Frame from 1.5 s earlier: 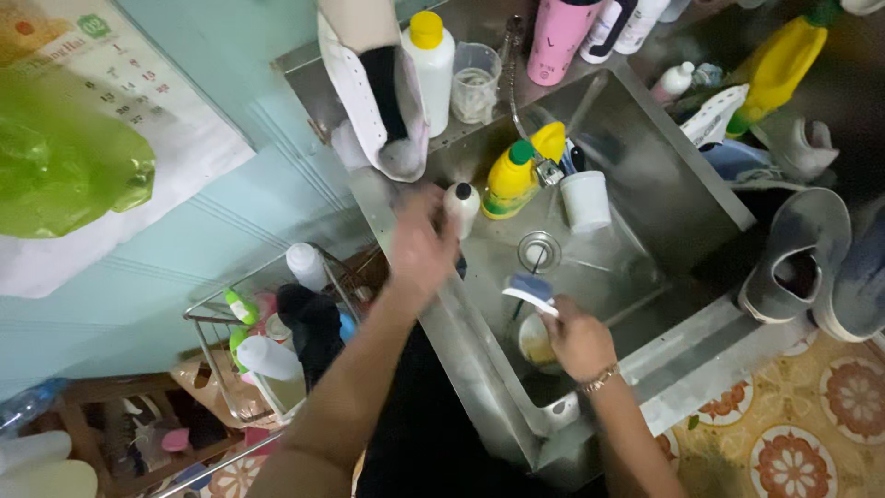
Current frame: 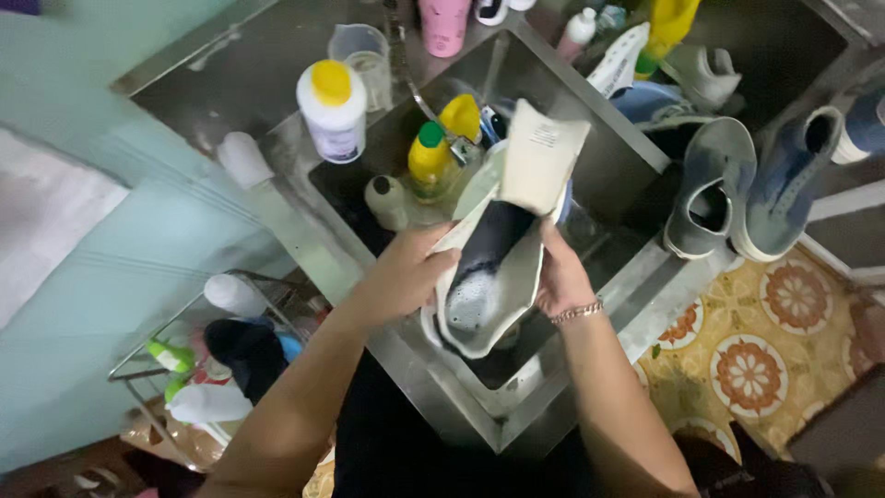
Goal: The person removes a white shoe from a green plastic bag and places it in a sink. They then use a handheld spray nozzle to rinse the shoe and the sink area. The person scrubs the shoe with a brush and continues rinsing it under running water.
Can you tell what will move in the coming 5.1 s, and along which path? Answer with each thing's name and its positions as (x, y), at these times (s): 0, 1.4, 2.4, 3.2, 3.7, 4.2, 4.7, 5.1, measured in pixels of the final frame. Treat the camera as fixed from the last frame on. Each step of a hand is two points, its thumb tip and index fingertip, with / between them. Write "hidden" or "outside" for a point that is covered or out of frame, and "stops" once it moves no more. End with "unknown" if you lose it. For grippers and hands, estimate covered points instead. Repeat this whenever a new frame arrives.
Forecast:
white sneaker: (501, 242) (578, 193) (616, 144) (576, 166) (524, 206) (462, 213) (471, 225) (527, 258)
white scrub brush with blue bristles: (564, 205) (654, 209) (681, 179) (635, 173) (579, 172) (524, 308) (536, 279) (539, 317)
large white bottle with yellow cap: (333, 113) (290, 47) (315, 132) stops
left hand: (457, 252)/(463, 242) (324, 107)/(326, 90) (452, 40)/outside (498, 107)/(492, 98) (493, 228)/(516, 240) (436, 237)/(463, 234) (456, 246)/(466, 240) (506, 271)/(511, 274)
right hand: (546, 224)/(519, 230) (578, 197)/(604, 188) (599, 164)/(632, 169) (572, 180)/(587, 173) (571, 186)/(540, 201) (545, 313)/(535, 305) (573, 323)/(549, 284) (552, 335)/(549, 315)

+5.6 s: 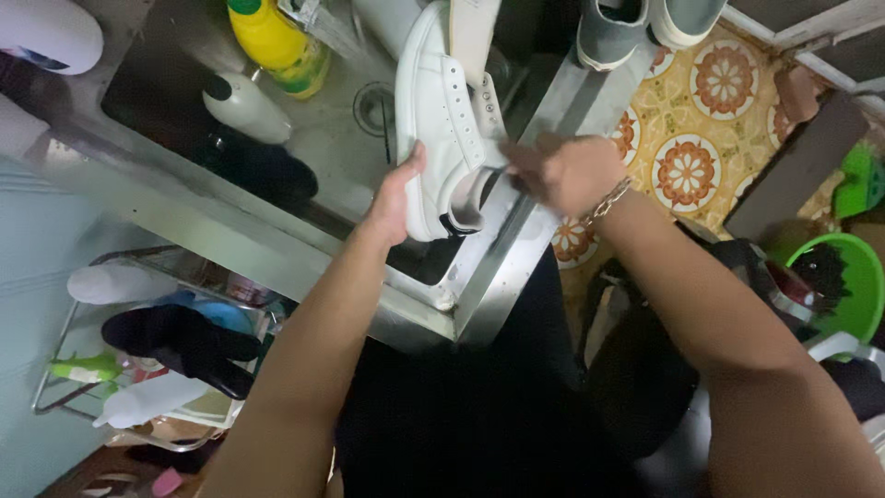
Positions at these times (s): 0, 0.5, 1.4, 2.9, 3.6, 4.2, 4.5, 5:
white sneaker: (442, 127) (422, 116) (419, 117) (408, 101) (358, 92) (369, 102) (366, 96) (385, 48)
white scrub brush with blue bristles: (498, 159) (469, 210) (454, 221) (448, 200) (474, 69) stops
black handheld spray nozzle: hidden hidden hidden hidden hidden hidden (659, 119) (614, 168)
left hand: (420, 145)/(450, 148) (412, 167)/(410, 137) (406, 175)/(398, 143) (399, 157)/(383, 132) (327, 136)/(364, 108) (333, 145)/(367, 126) (339, 138)/(371, 123) (370, 79)/(387, 75)
right hand: (518, 189)/(511, 169) (500, 227)/(485, 212) (478, 234)/(470, 227) (464, 201)/(468, 226) (686, 187)/(692, 175) (610, 119)/(585, 120) (662, 120)/(630, 115) (643, 165)/(587, 192)

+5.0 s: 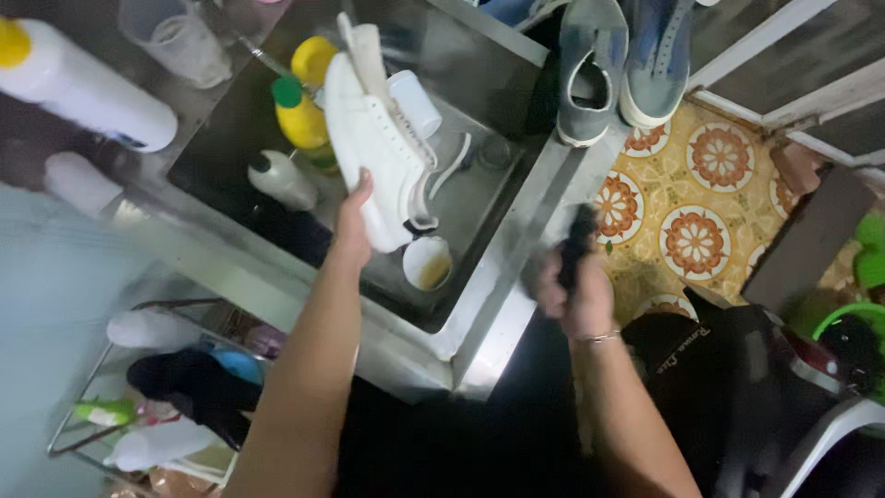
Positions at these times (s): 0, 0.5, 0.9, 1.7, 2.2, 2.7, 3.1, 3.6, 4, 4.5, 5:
white sneaker: (380, 149) (398, 157) (396, 146) (406, 147) (402, 139) (398, 130) (387, 111) (391, 106) (387, 106) (400, 123) (412, 134)
black handheld spray nozzle: (575, 249) (506, 237) (520, 231) (534, 233) (549, 237) (547, 231) (538, 233) (532, 235) (523, 236) (520, 233) (523, 229)
left hand: (366, 174)/(383, 169) (378, 167)/(401, 166) (372, 155)/(398, 153) (378, 149)/(405, 148) (372, 143)/(398, 142) (366, 139)/(392, 133) (360, 133)/(382, 121) (362, 130)/(375, 117) (360, 128)/(381, 115) (362, 126)/(393, 121) (368, 132)/(409, 133)
right hand: (599, 247)/(555, 270) (531, 229)/(496, 266) (545, 231)/(502, 260) (565, 234)/(510, 259) (583, 238)/(521, 261) (578, 229)/(521, 257) (570, 230)/(515, 263) (566, 229)/(514, 270) (555, 228)/(508, 270) (553, 229)/(504, 266) (550, 235)/(507, 263)

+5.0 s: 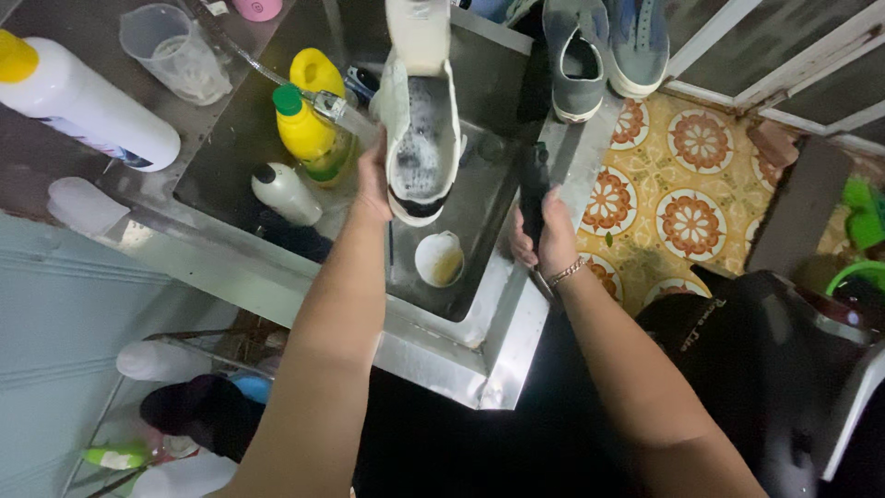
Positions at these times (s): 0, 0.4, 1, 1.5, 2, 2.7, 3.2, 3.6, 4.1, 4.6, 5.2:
white sneaker: (419, 125) (427, 129) (405, 107) (411, 93) (388, 91) (389, 93) (394, 92) (394, 93) (389, 99) (400, 106) (405, 102)
black handheld spray nozzle: (534, 191) (536, 192) (532, 194) (500, 226) (499, 209) (499, 206) (495, 210) (490, 211) (491, 210) (493, 208) (487, 218)
left hand: (380, 126)/(415, 126) (396, 130)/(431, 134) (402, 128)/(392, 124) (411, 138)/(375, 104) (381, 119)/(375, 108) (377, 119)/(381, 115) (380, 121)/(384, 118) (379, 121)/(385, 122) (371, 121)/(383, 121) (378, 126)/(389, 122) (382, 125)/(392, 122)
right hand: (559, 191)/(522, 227) (563, 188)/(523, 226) (554, 186)/(517, 226) (497, 199)/(494, 223) (486, 190)/(507, 232) (486, 196)/(510, 230) (480, 200)/(509, 236) (478, 202)/(507, 238) (477, 201)/(504, 238) (476, 205)/(504, 240) (470, 211)/(503, 248)

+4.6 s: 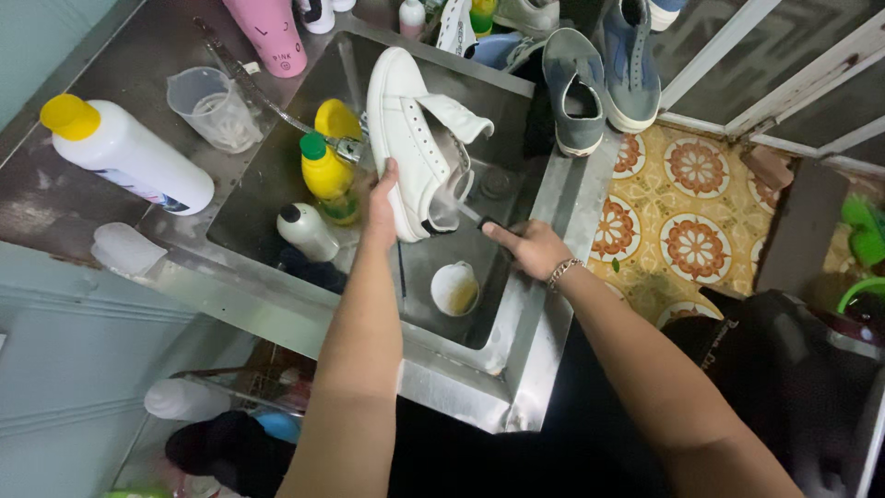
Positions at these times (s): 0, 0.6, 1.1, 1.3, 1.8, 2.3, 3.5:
white sneaker: (411, 144) (414, 140) (408, 140) (416, 143) (426, 146) (423, 139) (439, 182)
left hand: (391, 162)/(400, 159) (395, 161)/(403, 158) (391, 162)/(398, 161) (396, 167)/(404, 164) (410, 174)/(415, 169) (407, 180)/(405, 165) (450, 197)/(416, 189)
right hand: (486, 228)/(515, 261) (481, 235)/(514, 269) (478, 230)/(511, 269) (481, 223)/(512, 258) (487, 212)/(511, 250) (477, 226)/(507, 257) (678, 308)/(685, 315)

